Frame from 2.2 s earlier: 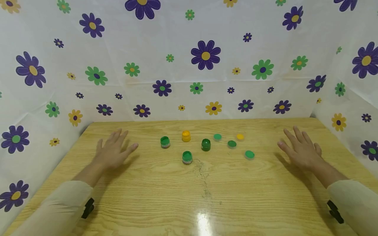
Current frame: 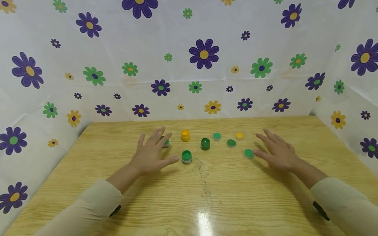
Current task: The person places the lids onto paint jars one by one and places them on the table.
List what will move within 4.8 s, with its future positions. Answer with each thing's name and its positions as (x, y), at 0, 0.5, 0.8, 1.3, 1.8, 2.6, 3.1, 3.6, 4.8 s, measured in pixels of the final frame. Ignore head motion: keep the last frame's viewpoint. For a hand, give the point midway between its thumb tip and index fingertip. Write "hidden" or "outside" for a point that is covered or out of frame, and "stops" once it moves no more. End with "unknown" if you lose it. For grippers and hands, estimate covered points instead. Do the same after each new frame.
green paint jar: (187, 157) (187, 157) (187, 157) (187, 156) (186, 157) (195, 161) (202, 168) (213, 180) (209, 178)
green jar lid: (249, 153) (249, 153) (249, 153) (249, 153) (249, 152) (245, 151) (231, 157) (221, 162) (215, 169)
left hand: (170, 143) (179, 149) (182, 153) (183, 158) (181, 157) (188, 162) (196, 170) (203, 181) (202, 176)
right hand: (245, 141) (239, 143) (237, 144) (237, 146) (238, 150) (234, 149) (221, 155) (212, 161) (207, 169)

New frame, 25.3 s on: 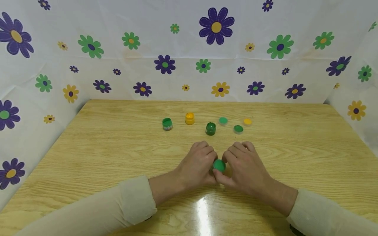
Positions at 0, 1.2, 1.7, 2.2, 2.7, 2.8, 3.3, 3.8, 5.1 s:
green paint jar: (217, 168) (239, 159) (247, 153) (262, 143) (264, 138) (264, 137) (268, 133) (269, 132) hidden
green jar lid: (219, 166) (239, 156) (248, 150) (263, 140) (264, 135) (265, 134) (268, 131) (269, 129) hidden
dark green paint jar: (211, 128) (211, 128) (211, 128) (211, 128) (211, 128) (211, 128) (212, 129) (213, 130) (198, 134)
left hand: (208, 167) (200, 156) (199, 151) (199, 141) (201, 135) (201, 134) (202, 132) (203, 134) (189, 138)
right hand: (214, 164) (233, 156) (241, 151) (253, 141) (254, 137) (255, 136) (257, 132) (257, 129) (240, 126)

